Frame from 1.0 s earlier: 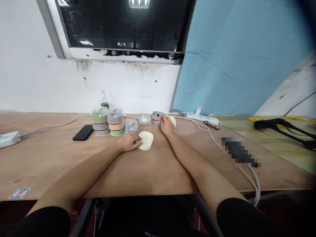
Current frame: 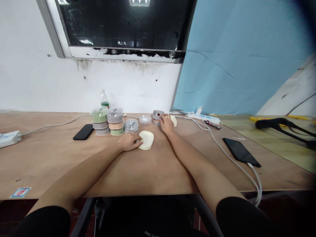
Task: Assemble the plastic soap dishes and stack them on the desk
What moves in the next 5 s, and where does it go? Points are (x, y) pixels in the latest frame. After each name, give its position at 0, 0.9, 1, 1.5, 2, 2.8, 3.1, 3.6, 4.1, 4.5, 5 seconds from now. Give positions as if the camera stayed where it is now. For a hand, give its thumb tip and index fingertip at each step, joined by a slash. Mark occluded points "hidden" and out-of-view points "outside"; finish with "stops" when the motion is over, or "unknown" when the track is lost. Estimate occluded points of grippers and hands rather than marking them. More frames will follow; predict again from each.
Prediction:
cream soap dish tray: (146, 140) (146, 140) (146, 139) (146, 131) (158, 124) (171, 117) stops
clear soap dish lid: (131, 124) (131, 124) (131, 124) (131, 124) (132, 124) (139, 126) (139, 127) (140, 127) stops
gray soap dish shell: (131, 128) (131, 128) (131, 128) (131, 128) (134, 129) (140, 132) (141, 133) (141, 133) (141, 133) (141, 135) (141, 137)
left hand: (142, 143)/(142, 140) (143, 146)/(143, 141) (144, 150)/(142, 142) (141, 137)/(140, 134) (139, 136)/(137, 124) (141, 142)/(143, 132) (141, 142)/(144, 132) (141, 142)/(144, 132) (141, 139)/(140, 128) (138, 131)/(138, 125) (139, 134)/(141, 124)
right hand: (161, 119)/(160, 116) (162, 121)/(158, 115) (160, 121)/(157, 116) (154, 129)/(149, 124) unknown

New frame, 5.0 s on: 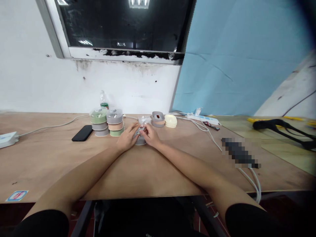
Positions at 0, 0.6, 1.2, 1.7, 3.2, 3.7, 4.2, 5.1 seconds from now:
clear soap dish lid: (142, 127) (144, 118) stops
gray soap dish shell: (140, 138) (140, 135) (140, 130) (139, 127) (144, 137) (144, 137) (144, 137) (138, 131)
left hand: (139, 135)/(141, 125) (142, 144)/(142, 138) (140, 138)/(141, 132) (138, 134)/(138, 130) (141, 139)/(141, 140) (141, 139)/(141, 140) (142, 140)/(141, 140) (131, 128)/(132, 131)
right hand: (141, 131)/(140, 127) (149, 121)/(144, 118) (149, 123)/(145, 117) (147, 124)/(145, 123) (182, 120)/(183, 120) (181, 116)/(183, 115) (170, 121)/(167, 119) (140, 136)/(139, 125)

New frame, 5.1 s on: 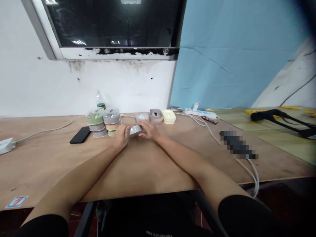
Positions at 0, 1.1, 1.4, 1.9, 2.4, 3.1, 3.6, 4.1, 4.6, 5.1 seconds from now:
gray soap dish shell: (136, 130) (162, 108) (161, 112) (156, 112) (157, 111) (154, 113) stops
clear soap dish lid: (112, 113) (112, 113) (112, 113) (112, 113) (111, 112) (119, 114) (140, 132) (143, 113) (142, 117) (141, 116)
gray soap dish shell: (112, 119) (112, 119) (112, 119) (112, 119) (111, 117) (121, 121) (140, 137) (138, 136) (139, 137) (137, 131)
left hand: (129, 127)/(130, 130) (137, 135)/(138, 133) (138, 135)/(138, 135) (138, 135)/(138, 134) (125, 127)/(124, 122) (125, 128)/(122, 119) (141, 145)/(142, 133) (137, 135)/(130, 119) (140, 143)/(139, 134) (140, 140)/(139, 132)
right hand: (138, 135)/(136, 124) (163, 110)/(166, 109) (161, 111)/(162, 114) (159, 113)/(158, 118) (160, 115)/(160, 114) (150, 120)/(148, 120) (142, 126)/(142, 129) (147, 110)/(148, 104) (150, 116)/(148, 110) (147, 123)/(143, 120)

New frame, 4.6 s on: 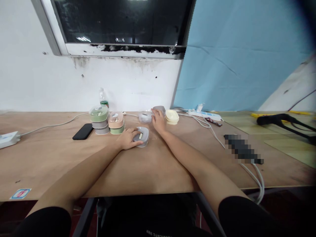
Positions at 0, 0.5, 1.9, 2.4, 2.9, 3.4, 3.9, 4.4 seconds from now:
gray soap dish shell: (141, 136) (141, 130) (161, 109) stops
cream soap dish tray: hidden (142, 142) (142, 136) (141, 135) (140, 131) (147, 110) (188, 106) (172, 111)
left hand: (143, 143)/(142, 133) (142, 140)/(141, 132) (142, 139)/(143, 134) (143, 146)/(142, 135) (142, 139)/(140, 131) (137, 132)/(132, 117) (140, 136)/(141, 129) (141, 137)/(141, 132)
right hand: (153, 116)/(151, 110) (150, 122)/(146, 120) (166, 109)/(169, 111) (161, 114)/(163, 111) (151, 123)/(147, 120) (156, 115)/(156, 113) (189, 111)/(191, 111) (173, 117)/(173, 113)

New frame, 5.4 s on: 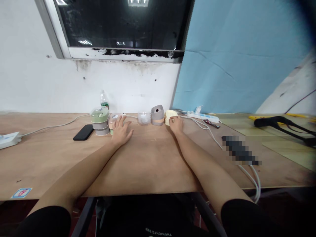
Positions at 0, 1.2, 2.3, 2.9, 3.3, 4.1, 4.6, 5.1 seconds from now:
clear soap dish lid: (115, 118) (133, 126) (144, 109) (144, 115) stops
peach soap dish shell: (113, 124) (133, 130) (134, 133) (136, 128) (135, 128) (136, 131) (136, 131) (137, 133)
left hand: (132, 130)/(131, 123) (135, 132)/(137, 129) (140, 142)/(140, 136) (136, 129)/(137, 126) (130, 123)/(132, 127) (133, 129)/(137, 127) (134, 130)/(138, 126) (132, 133)/(138, 128)
right hand: (171, 119)/(170, 118) (144, 129)/(143, 120) (145, 112)/(141, 107) (148, 127)/(143, 122) (143, 128)/(142, 126) (140, 134)/(141, 125) (140, 132)/(141, 125) (140, 136)/(139, 130)

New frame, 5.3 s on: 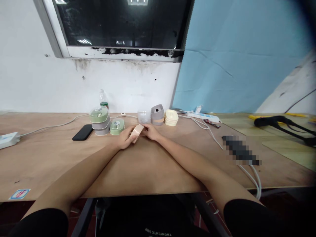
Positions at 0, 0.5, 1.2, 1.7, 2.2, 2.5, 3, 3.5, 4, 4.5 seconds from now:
peach soap dish shell: (137, 133) (137, 135) (138, 132) (142, 127) (185, 100) (175, 95) (158, 104) (154, 106) (156, 108) (156, 108)
cream soap dish tray: hidden hidden hidden (133, 132) (144, 134) (145, 136) (146, 137) (145, 137) (140, 130) hidden
left hand: (136, 135)/(139, 126) (136, 137)/(140, 128) (129, 125)/(139, 128) (128, 123)/(131, 123) (138, 136)/(137, 129) (138, 137)/(138, 130) (139, 137)/(139, 131) (139, 137)/(139, 131) (133, 129)/(133, 124) (132, 129)/(131, 124)
right hand: (139, 133)/(138, 128) (140, 133)/(140, 126) (144, 132)/(144, 127) (147, 126)/(147, 123) (181, 106)/(184, 106) (173, 107)/(175, 106) (155, 108)/(154, 108) (152, 108)/(150, 107) (147, 130)/(145, 123) unknown

